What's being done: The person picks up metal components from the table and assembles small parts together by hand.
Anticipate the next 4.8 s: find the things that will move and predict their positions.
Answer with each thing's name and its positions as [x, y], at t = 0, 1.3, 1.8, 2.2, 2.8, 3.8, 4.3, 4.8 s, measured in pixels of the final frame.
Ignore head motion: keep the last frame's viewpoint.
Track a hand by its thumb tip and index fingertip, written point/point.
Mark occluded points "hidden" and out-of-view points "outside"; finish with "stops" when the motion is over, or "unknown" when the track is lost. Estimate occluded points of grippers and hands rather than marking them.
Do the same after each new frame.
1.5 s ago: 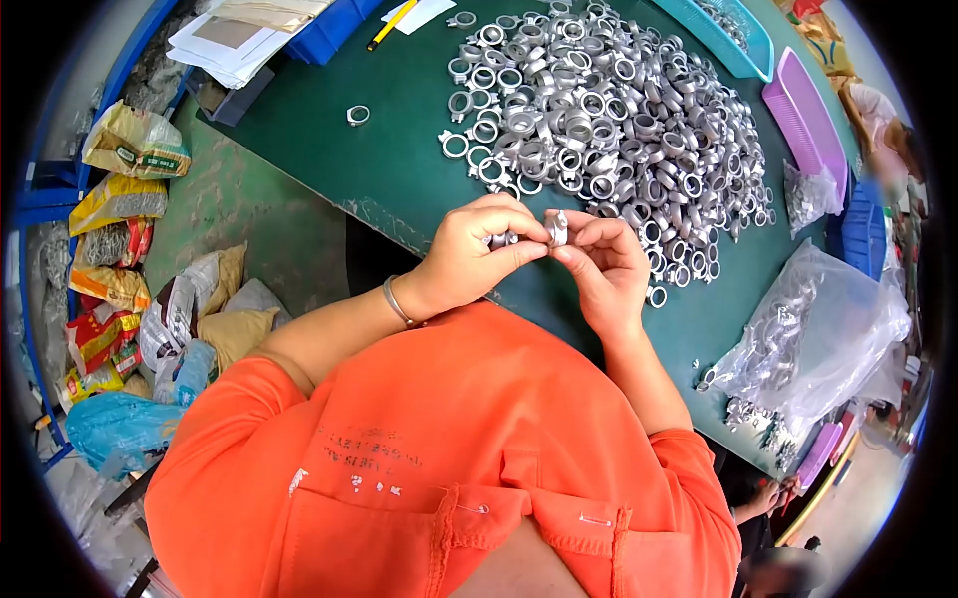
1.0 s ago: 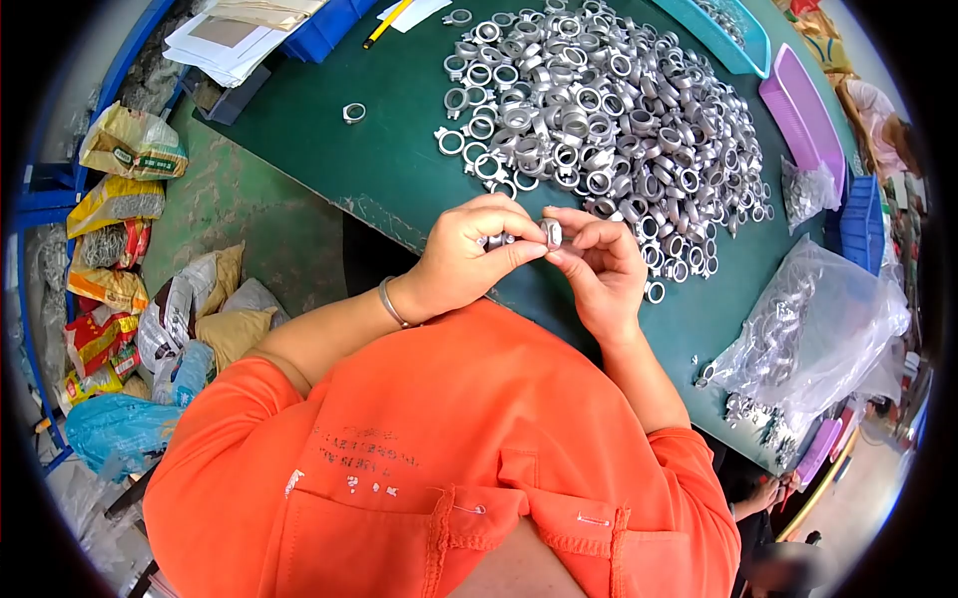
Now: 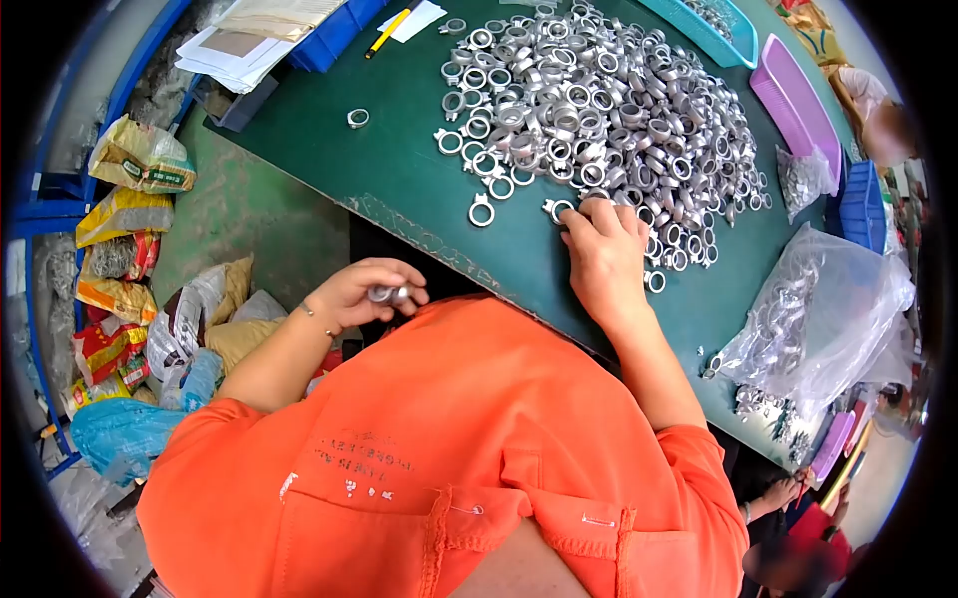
silver metal ring clamp: [561, 211] [534, 240] [489, 234] [454, 231] [455, 232] hidden hidden hidden
silver metal ring clamp: [481, 212] hidden [480, 214] [503, 224] [514, 230] [456, 237] [464, 254] hidden
silver metal ring clamp: [501, 187] [501, 187] [501, 187] [501, 187] [501, 187] [519, 221] [489, 241] [454, 230]
silver metal ring clamp: [485, 163] [485, 163] [485, 163] [485, 163] [485, 163] [485, 163] [485, 163] [480, 214]
left hand: [396, 275]/[415, 279] [519, 248]/[529, 234] [447, 210]/[454, 206] [491, 237]/[495, 239] [488, 230]/[497, 217] [495, 241]/[496, 230] [466, 208]/[502, 219] [479, 226]/[482, 226]
right hand: [577, 235]/[572, 220] [539, 267]/[533, 259] [487, 228]/[487, 219] [507, 247]/[503, 235] [510, 247]/[527, 233] [512, 243]/[526, 227] [489, 268]/[495, 253] [500, 237]/[504, 232]

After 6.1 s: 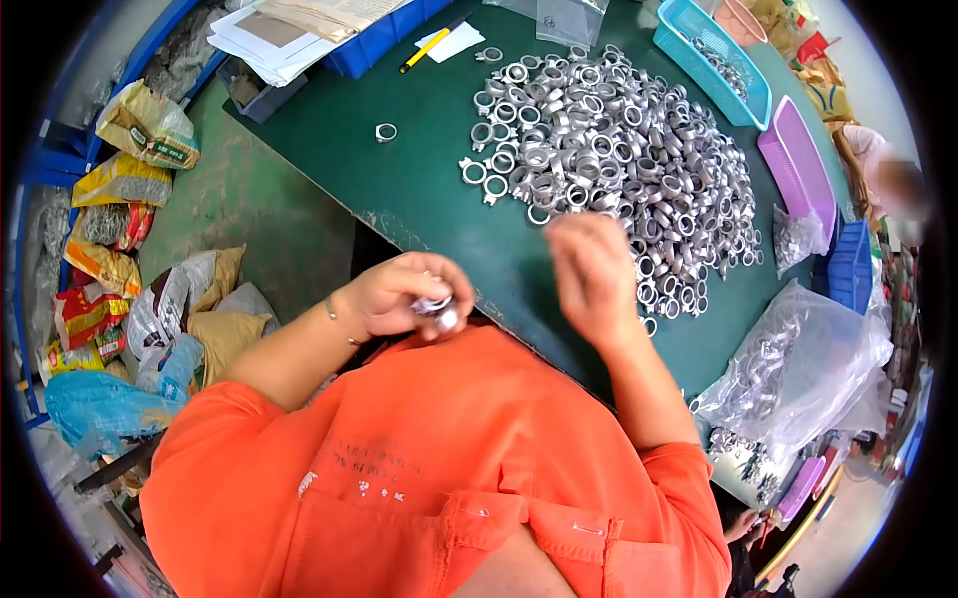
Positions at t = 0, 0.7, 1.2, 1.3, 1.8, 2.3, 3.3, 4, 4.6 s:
silver metal ring clamp: hidden [586, 242] [565, 252] [557, 260] [568, 275] [616, 203] hidden hidden hidden
silver metal ring clamp: hidden hidden hidden hidden hidden hidden [608, 213] [575, 266] [572, 275]
silver metal ring clamp: [495, 187] [495, 187] [495, 187] [495, 187] [495, 187] [495, 187] [538, 242] stops
silver metal ring clamp: [473, 172] [473, 172] [473, 172] [473, 172] [473, 172] [473, 172] [521, 225] stops
left hand: [439, 283]/[462, 295] [529, 245]/[534, 248] [507, 302]/[507, 304] [543, 278]/[544, 274] [550, 288]/[554, 283] [535, 260]/[538, 235] [533, 259]/[535, 223] [556, 268]/[555, 269] [560, 289]/[561, 282]
right hand: [561, 248]/[555, 236] [565, 247]/[578, 228] [568, 271]/[576, 253] [560, 281]/[569, 266] [599, 257]/[568, 248] [630, 203]/[626, 192] [612, 216]/[624, 209] [568, 287]/[581, 279] [603, 263]/[582, 254]

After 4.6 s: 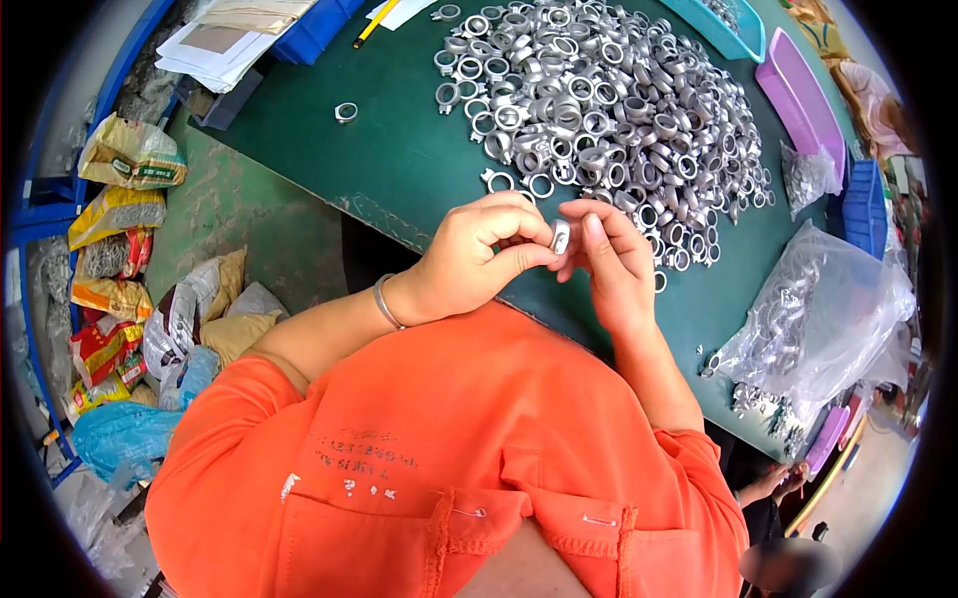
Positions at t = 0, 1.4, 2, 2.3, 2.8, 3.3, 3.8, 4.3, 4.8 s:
silver metal ring clamp: [560, 236] hidden [489, 243] [490, 240] [502, 255] hidden hidden hidden hidden
silver metal ring clamp: hidden [571, 190] [562, 229] [560, 230] [528, 247] [505, 228] [503, 232] [498, 232] hidden
silver metal ring clamp: hidden hidden hidden hidden hidden [594, 170] [551, 224] [553, 230] [505, 249]
left hand: [547, 254]/[547, 245] [529, 217]/[534, 220] [539, 248]/[543, 238] [540, 247]/[543, 239] [518, 198]/[550, 222] [531, 234]/[529, 237] [538, 243]/[543, 239] [530, 239]/[533, 230] [523, 234]/[527, 239]
right hand: [593, 219]/[568, 211] [574, 208]/[581, 199] [559, 253]/[582, 237] [557, 254]/[588, 234] [522, 293]/[543, 271] [595, 171]/[600, 152] [560, 225]/[568, 188] [564, 236]/[565, 212] [561, 212]/[566, 197]

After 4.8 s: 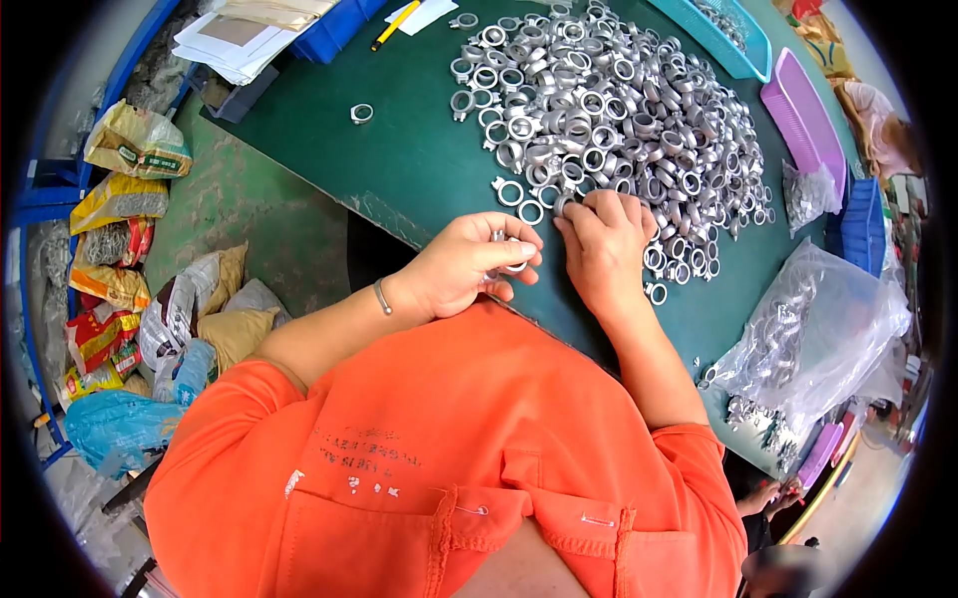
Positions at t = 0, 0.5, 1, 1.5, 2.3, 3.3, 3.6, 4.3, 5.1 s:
silver metal ring clamp: [566, 206] [560, 247] [555, 249] [517, 264] [515, 261] hidden hidden hidden hidden
silver metal ring clamp: hidden hidden hidden [566, 203] [563, 258] [414, 285] hidden hidden hidden
silver metal ring clamp: hidden hidden hidden hidden hidden [560, 227] [581, 265] [561, 260] [557, 251]
left hand: [532, 242]/[536, 247] [546, 267]/[545, 258] [533, 241]/[543, 239] [532, 245]/[532, 253] [547, 270]/[547, 259] [419, 268]/[430, 269] [524, 195]/[544, 195] [483, 301]/[486, 294] [527, 235]/[538, 220]
right hand: [568, 222]/[574, 208] [570, 259]/[569, 245] [555, 274]/[562, 257] [558, 224]/[577, 212] [577, 244]/[562, 232] [566, 244]/[573, 238] [586, 288]/[586, 274] [555, 278]/[565, 265] [555, 277]/[584, 268]

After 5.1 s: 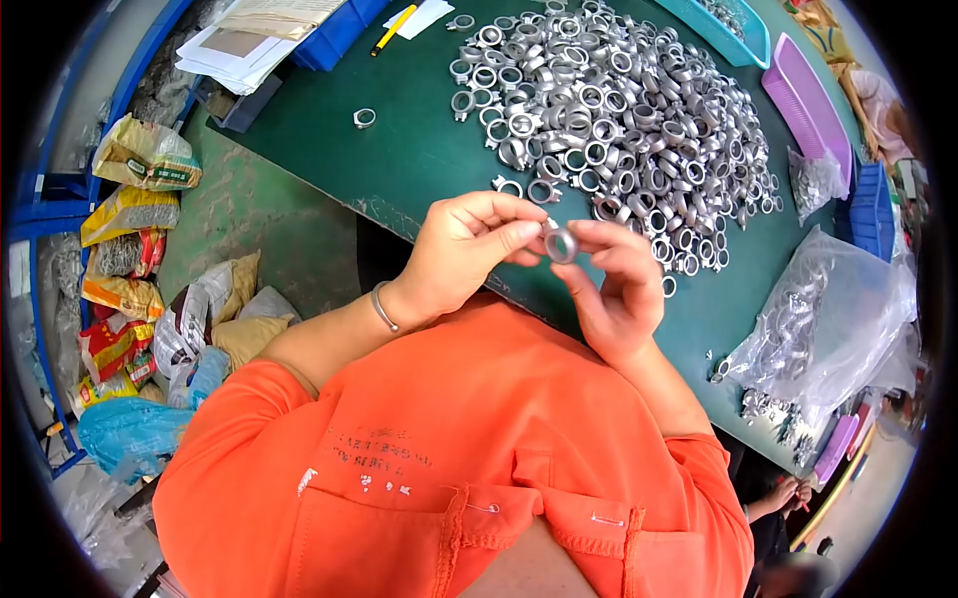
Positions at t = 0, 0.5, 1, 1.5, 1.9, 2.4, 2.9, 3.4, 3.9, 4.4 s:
silver metal ring clamp: [560, 244] [517, 243] [481, 242] [480, 245] [479, 248] hidden hidden hidden hidden hidden
silver metal ring clamp: [536, 215] [537, 216] [542, 241] [542, 242] [541, 238] [487, 222] [504, 245] [500, 243] hidden hidden
silver metal ring clamp: [540, 191] [540, 191] [540, 191] [540, 191] [540, 191] [538, 195] [551, 232] [551, 233] [494, 238] [487, 225]
silver metal ring clamp: hidden hidden hidden hidden hidden hidden [553, 183] [553, 183] [553, 183] [532, 225]
left hand: [529, 229]/[540, 214] [482, 208]/[484, 212] [523, 245]/[525, 249] [528, 260]/[525, 251] [526, 245]/[531, 239] [508, 223]/[512, 223] [533, 252]/[533, 243] [532, 254]/[531, 240] [493, 199]/[512, 210] [518, 226]/[523, 221]
right hand: [559, 270]/[587, 260] [539, 236]/[536, 215] [541, 257]/[557, 256] [567, 239]/[568, 233] [542, 255]/[555, 227] [538, 212]/[545, 205] [548, 255]/[550, 239] [546, 257]/[564, 246] [546, 246]/[549, 242] [540, 249]/[541, 238]

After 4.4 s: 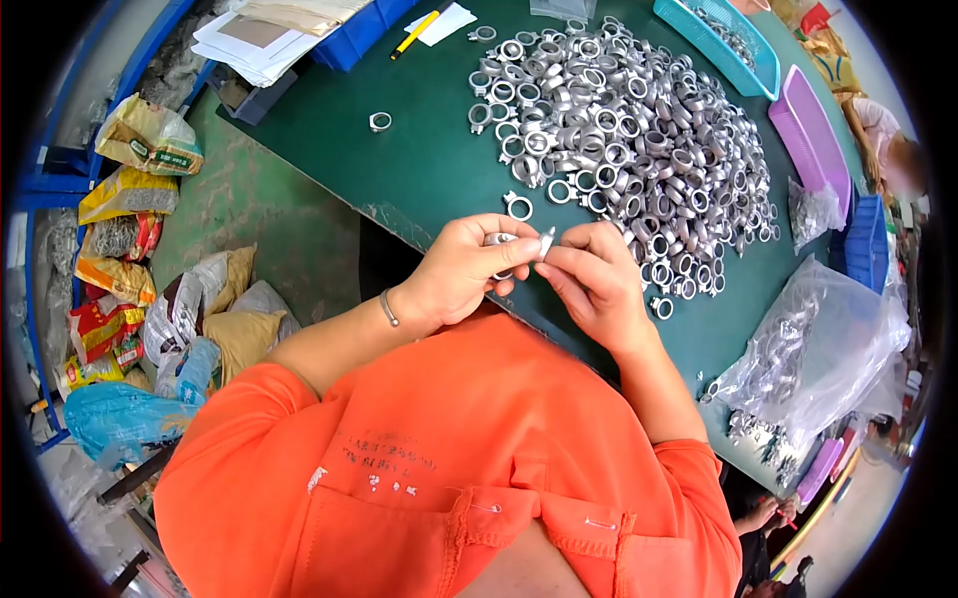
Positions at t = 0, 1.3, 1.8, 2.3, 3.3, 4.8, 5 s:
silver metal ring clamp: [545, 244] [507, 278] [494, 247] [498, 256] hidden hidden hidden
silver metal ring clamp: [560, 191] [561, 193] [542, 250] [546, 257] [425, 303] hidden hidden
silver metal ring clamp: [518, 208] [518, 208] [518, 208] [518, 208] [518, 209] [502, 233] [483, 226]
left hand: [530, 244]/[535, 239] [518, 246]/[524, 253] [530, 263]/[532, 260] [536, 275]/[530, 262] [426, 260]/[458, 286] [491, 205]/[528, 200] [472, 199]/[507, 210]
right hand: [549, 268]/[552, 257] [562, 208]/[570, 203] [542, 274]/[544, 258] [546, 275]/[556, 265] [531, 227]/[530, 214] [536, 263]/[530, 248] [535, 174]/[545, 166]

